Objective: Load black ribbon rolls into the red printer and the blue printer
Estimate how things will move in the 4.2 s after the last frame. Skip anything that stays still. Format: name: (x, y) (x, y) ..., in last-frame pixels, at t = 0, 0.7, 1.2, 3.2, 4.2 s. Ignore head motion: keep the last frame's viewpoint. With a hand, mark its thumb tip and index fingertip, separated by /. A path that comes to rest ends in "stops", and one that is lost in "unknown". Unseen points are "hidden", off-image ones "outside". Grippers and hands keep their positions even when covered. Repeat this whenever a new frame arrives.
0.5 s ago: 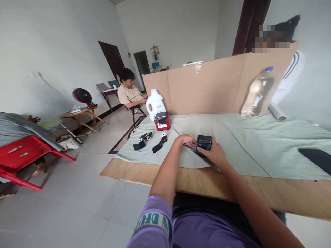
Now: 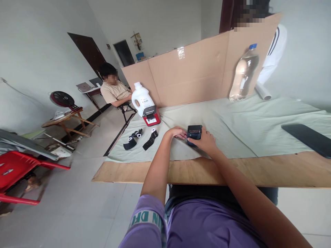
right hand: (189, 139)/(202, 128) (189, 139)/(201, 128) (189, 139)/(200, 134) stops

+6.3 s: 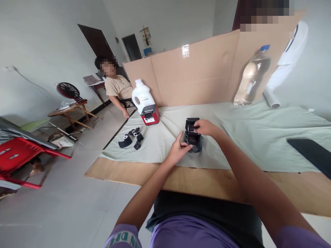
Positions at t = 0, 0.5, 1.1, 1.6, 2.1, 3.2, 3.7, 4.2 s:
left hand: (193, 145)/(182, 131) (192, 144)/(185, 134) (193, 146)/(194, 145) (194, 149)/(194, 149) (192, 150)/(194, 150) (191, 134)/(188, 129) stops
right hand: (195, 131)/(192, 129) (195, 132)/(192, 131) (194, 115)/(194, 115) (193, 130)/(192, 128) (195, 135)/(192, 126) stops

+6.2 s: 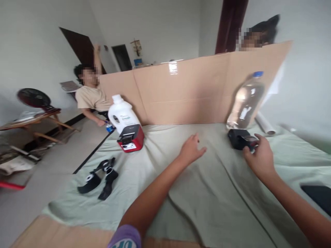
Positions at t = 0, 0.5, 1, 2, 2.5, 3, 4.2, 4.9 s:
red printer with black lid: (131, 138) (131, 137) (145, 134) (186, 174) stops
black ribbon roll: hidden hidden hidden hidden hidden hidden (185, 174) (136, 160)
left hand: (205, 147)/(199, 133) (118, 139)/(119, 137) (129, 133)/(133, 130) (169, 186)/(170, 170) (169, 184)/(171, 176) (172, 181)/(169, 177) (171, 180)/(172, 173) (171, 181)/(173, 173)
right hand: (242, 146)/(251, 133) (132, 148)/(135, 132) (138, 143)/(147, 128) (189, 196)/(200, 169) (189, 196)/(199, 168) (190, 195)/(199, 168) (189, 165)/(183, 167) (137, 138)/(141, 130)

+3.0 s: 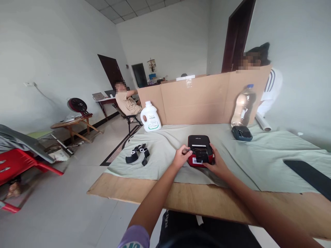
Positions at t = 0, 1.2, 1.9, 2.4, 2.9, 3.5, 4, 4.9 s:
black ribbon roll: (146, 156) (146, 156) (146, 156) (146, 156) (146, 153) (152, 153) (199, 145) (198, 142)
black ribbon roll: hidden (200, 150) (173, 133) (159, 146) (161, 150) stops
right hand: (203, 161)/(209, 144) (202, 145)/(198, 148) (172, 123)/(173, 119) (154, 144)/(155, 142) (148, 151)/(144, 149) (153, 148)/(152, 149) (203, 142)/(199, 140) (206, 127)/(207, 128)

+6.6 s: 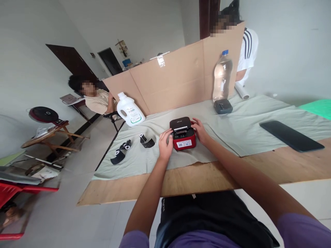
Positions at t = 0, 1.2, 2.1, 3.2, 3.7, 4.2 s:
black ribbon roll: (146, 141) (146, 141) (146, 141) (149, 139) (141, 142) (137, 154)
left hand: (170, 136)/(174, 132) (172, 133)/(169, 122) (173, 130)/(169, 123) (148, 137)/(147, 132) (140, 141)/(140, 135) (140, 147)/(139, 139)
right hand: (191, 126)/(192, 119) (191, 127)/(185, 124) (191, 127)/(186, 120) (191, 126)/(188, 122) stops

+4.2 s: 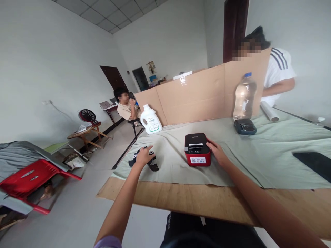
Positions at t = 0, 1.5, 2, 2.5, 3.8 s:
blue portable printer: (245, 127) (245, 127) (235, 131) (225, 136) (201, 152)
red printer with black lid: (198, 150) (155, 134) stops
left hand: (155, 155)/(155, 147) (151, 137)/(153, 132) (188, 190)/(193, 175) (187, 191)/(193, 179) (193, 151)/(193, 149)
right hand: (206, 142)/(203, 139) (192, 135)/(192, 134) unknown

